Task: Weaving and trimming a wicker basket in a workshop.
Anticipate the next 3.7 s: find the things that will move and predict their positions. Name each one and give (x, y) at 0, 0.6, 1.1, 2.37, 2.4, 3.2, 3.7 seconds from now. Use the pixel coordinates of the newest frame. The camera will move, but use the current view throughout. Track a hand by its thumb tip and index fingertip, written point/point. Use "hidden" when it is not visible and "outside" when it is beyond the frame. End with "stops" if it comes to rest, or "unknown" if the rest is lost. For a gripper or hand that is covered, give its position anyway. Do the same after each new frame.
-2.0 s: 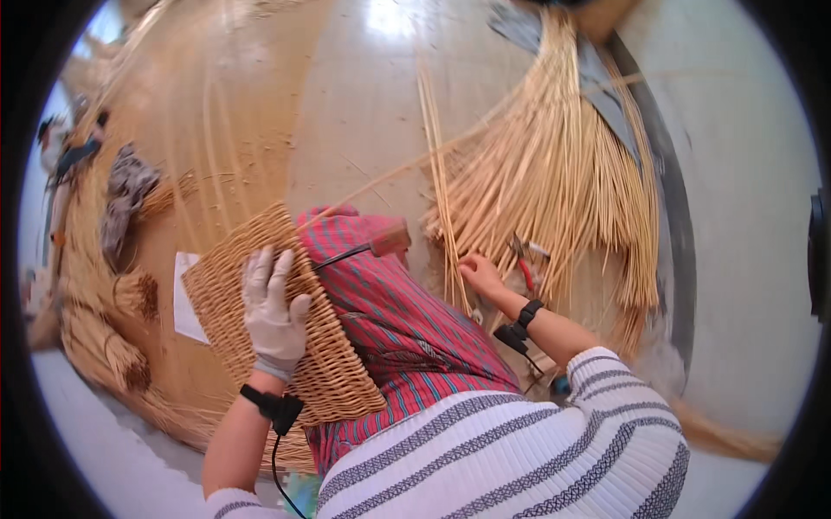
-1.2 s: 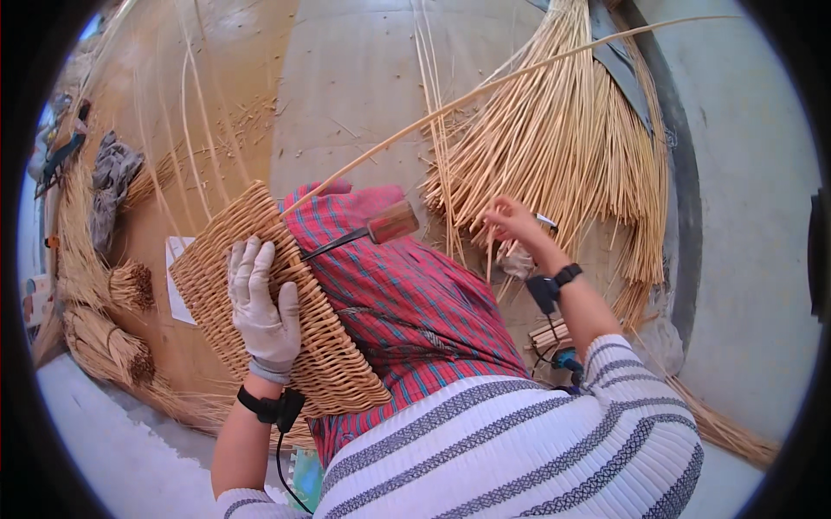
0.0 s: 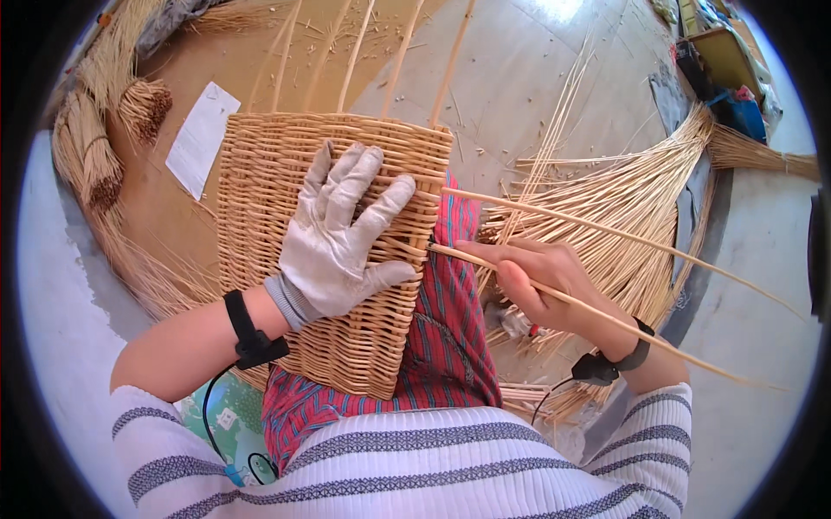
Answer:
woven wicker panel: (331, 247) (329, 260) (331, 266) (340, 247) (341, 249) (354, 258) hidden
wooden-handled weaving awl: (474, 254) (495, 248) (495, 326) (485, 303) (486, 305) (479, 298) hidden
long willow rod: (597, 313) (606, 321) (593, 271) (617, 292) (618, 295) (584, 260) hidden
left hand: (411, 274)/(407, 180) (410, 270)/(401, 179) (410, 316)/(425, 200) (410, 321)/(432, 213) (411, 320)/(433, 213) (401, 305)/(391, 209) unknown
right hand: (504, 260)/(469, 242) (497, 264)/(509, 253) (501, 358)/(485, 318) (505, 324)/(478, 301) (500, 327)/(471, 304) (499, 261)/(474, 249) (470, 280)/(468, 282)

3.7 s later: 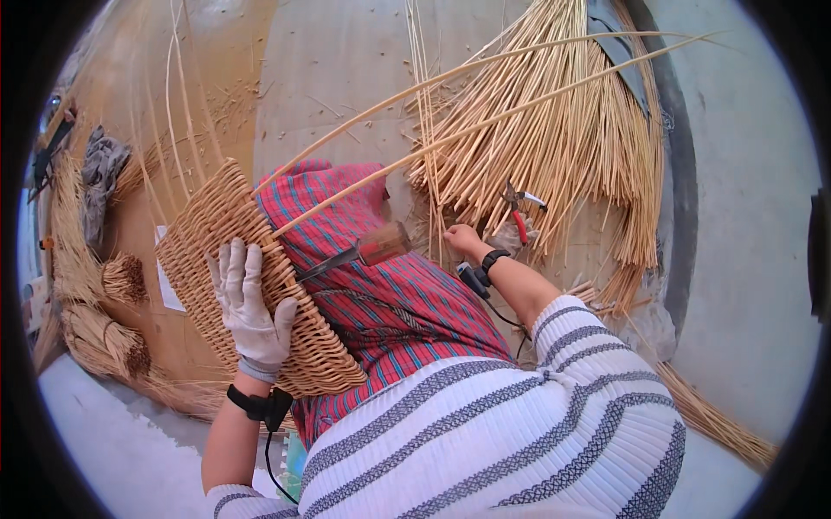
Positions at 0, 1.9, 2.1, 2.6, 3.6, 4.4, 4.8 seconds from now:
wooden-handled weaving awl: hidden hidden (359, 252) (355, 256) (376, 233) (403, 303) (397, 301)
long willow rod: hidden hidden (420, 147) (399, 163) (390, 177) (410, 146) (427, 147)
long willow rod: (430, 143) (462, 194) (475, 173) (450, 189) (435, 228) (438, 203) (443, 212)
right hand: (441, 233)/(443, 236) (408, 232)/(418, 228) (441, 193)/(454, 181) (372, 232)/(359, 238) (391, 246)/(384, 224) (430, 321)/(390, 292) (429, 320)/(380, 303)

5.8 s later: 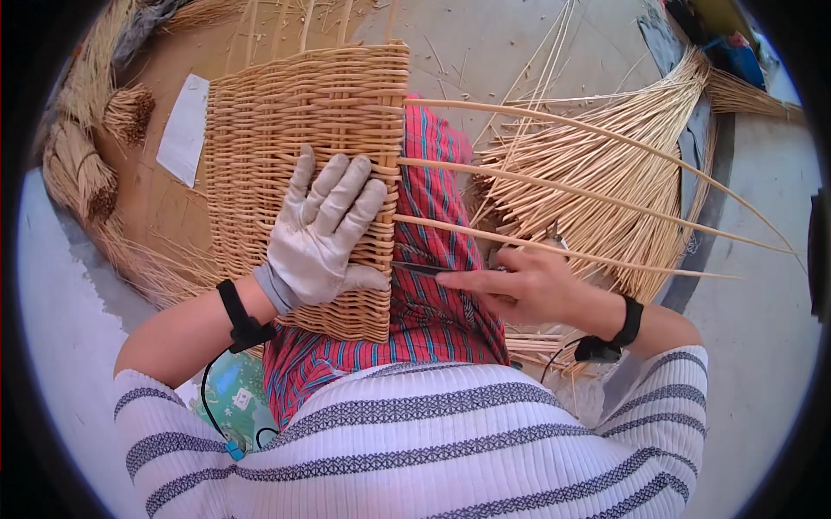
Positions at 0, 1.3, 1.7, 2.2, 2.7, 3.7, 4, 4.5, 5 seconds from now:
woven wicker panel: (309, 192) (305, 197) (317, 175) (331, 135) (312, 126) (289, 124) (297, 123) (309, 129) (270, 148)
wooden-handled weaving awl: (454, 275) (457, 284) (450, 239) (468, 208) (419, 206) (407, 239) (407, 229) (429, 205) (439, 188)
long willow rod: (591, 193) (605, 209) (585, 130) (569, 95) (541, 88) (548, 135) (548, 120) (564, 98) hidden
long willow rod: (565, 252) (571, 261) (587, 174) (602, 161) (572, 165) (544, 205) (559, 190) (577, 158) hidden
long willow rod: hidden hidden hidden hidden hidden (480, 106) (517, 101) (541, 126) (537, 114)
left hand: (384, 290)/(380, 185) (376, 290)/(391, 197) (355, 261)/(322, 153) (371, 234)/(359, 143) (313, 203)/(287, 145) (306, 211)/(276, 162) (306, 204)/(281, 156) (313, 193)/(298, 146) (321, 184)/(309, 139)
right hand: (482, 291)/(442, 282) (467, 325)/(412, 275) (463, 246)/(402, 216) (471, 190)/(423, 210) (465, 218)/(471, 217) (442, 177)/(449, 174) (501, 145)/(500, 145) (524, 175)/(517, 176) (564, 185)/(562, 186)

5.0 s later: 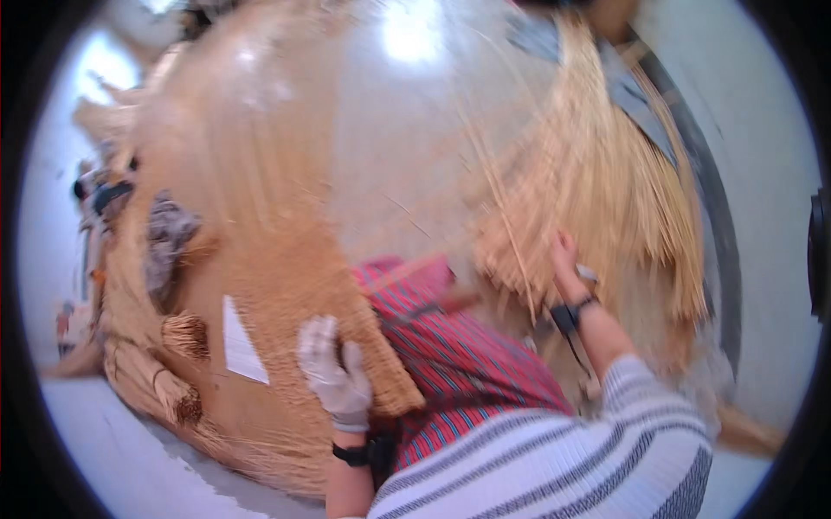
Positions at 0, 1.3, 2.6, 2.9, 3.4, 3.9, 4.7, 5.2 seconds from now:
woven wicker panel: (312, 331) (318, 330) (328, 325) (328, 318) (335, 317) (334, 319) (337, 310) (338, 310)
wooden-handled weaving awl: (435, 306) (453, 296) (459, 318) (447, 325) (444, 318) (476, 310) (489, 304) (509, 323)
long willow rod: hidden (498, 170) (497, 200) (484, 200) (493, 209) (546, 205) (562, 208) (554, 200)
long willow rod: hidden (530, 202) (510, 245) (499, 247) (501, 260) (562, 243) (578, 249) (569, 249)
long willow rod: (500, 195) (531, 249) (532, 285) (541, 326) (519, 234) (575, 272) (588, 273) (562, 293)
left hand: (356, 341)/(334, 317) (376, 335)/(353, 314) (407, 352)/(341, 305) (409, 350)/(352, 302) (408, 352)/(362, 303) (413, 352)/(398, 337) (406, 345)/(400, 327) (401, 345)/(399, 328)
right hand: (558, 232)/(558, 233) (517, 258)/(515, 257) (491, 290)/(489, 290) (458, 325)/(432, 320) (432, 314)/(424, 326) (476, 329)/(466, 317) (495, 323)/(482, 307) (503, 303)/(476, 307)

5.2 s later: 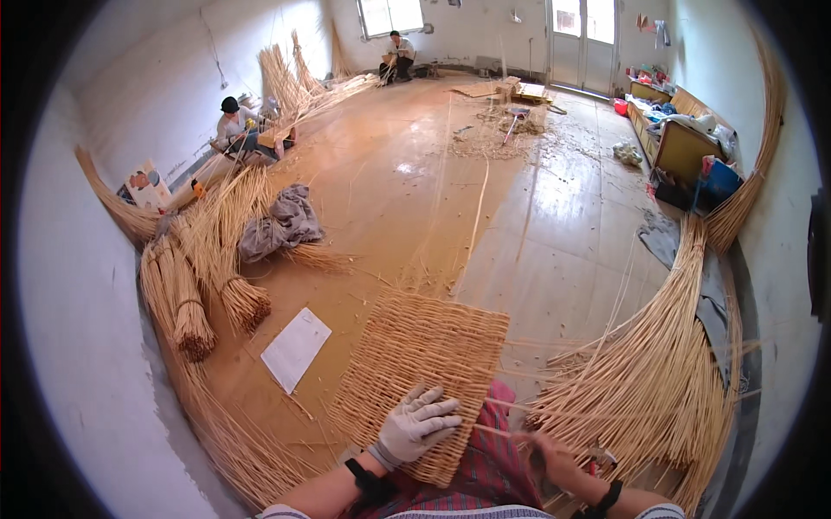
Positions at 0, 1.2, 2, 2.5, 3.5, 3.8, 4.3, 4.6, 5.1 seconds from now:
woven wicker panel: (421, 383) (415, 372) (417, 372) (420, 370) (418, 361) (419, 360) (418, 360) (427, 361) (432, 358)
wooden-handled weaving awl: (536, 457) (532, 387) (515, 448) (511, 439) (505, 426) stops
long willow rod: (617, 376) (592, 332) (576, 331) (566, 332) (548, 320) (562, 320) (569, 322) (578, 314) (557, 316)
long willow rod: (610, 415) (588, 362) (574, 360) (563, 362) (556, 354) (565, 357) (577, 355) (581, 342) (592, 341)
long willow rod: (591, 445) (586, 384) (571, 391) (568, 393) (558, 385) (570, 383) (580, 386) (586, 377) (597, 375)
left hand: (450, 434)/(459, 421) (440, 475)/(446, 400) (453, 438)/(447, 376) (455, 436)/(442, 370) (454, 437)/(459, 378) (451, 441)/(460, 386) (456, 441)/(463, 386) (455, 433)/(459, 380) (447, 417)/(449, 379)
right hand: (541, 439)/(518, 435) (539, 388)/(513, 400) (524, 464)/(508, 434) (522, 459)/(502, 437) (517, 442)/(493, 424) (510, 444)/(484, 428) (523, 440)/(479, 420) (517, 449)/(476, 422) (542, 449)/(544, 445)

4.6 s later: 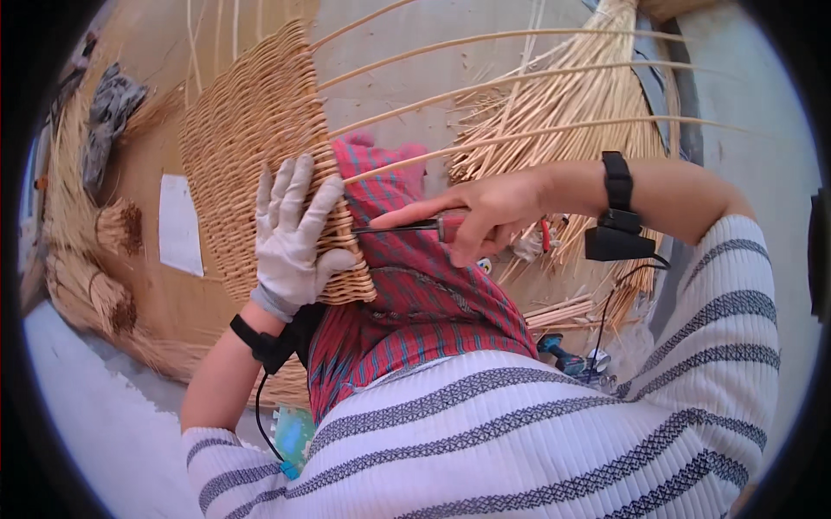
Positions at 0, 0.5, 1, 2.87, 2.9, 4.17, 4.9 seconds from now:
woven wicker panel: (273, 175) (276, 169) (273, 176) (253, 197) (252, 197) (256, 195) (255, 210)
wooden-handled weaving awl: (428, 226) (426, 218) (416, 220) (427, 190) (426, 190) (432, 190) (433, 197)
long willow rod: (500, 35) (460, 41) (477, 36) (508, 27) (507, 26) (544, 17) (481, 26)
long willow rod: (513, 78) (525, 75) (520, 70) (533, 53) (533, 52) (547, 52) (496, 61)
long willow rod: (532, 132) (542, 125) (541, 114) (530, 95) (530, 95) (550, 85) (514, 105)
long willow rod: hidden (495, 134) (494, 132) outside outside outside (585, 160)
left hand: (362, 260)/(332, 178) (340, 243)/(317, 183) (323, 235)/(309, 183) (317, 222)/(311, 221) (316, 222)/(311, 221) (316, 220)/(311, 214) (383, 294)/(328, 218)
right hand: (458, 266)/(384, 231) (475, 207)/(475, 200) (467, 191)/(474, 188) outside outside outside (482, 176)/(499, 169)

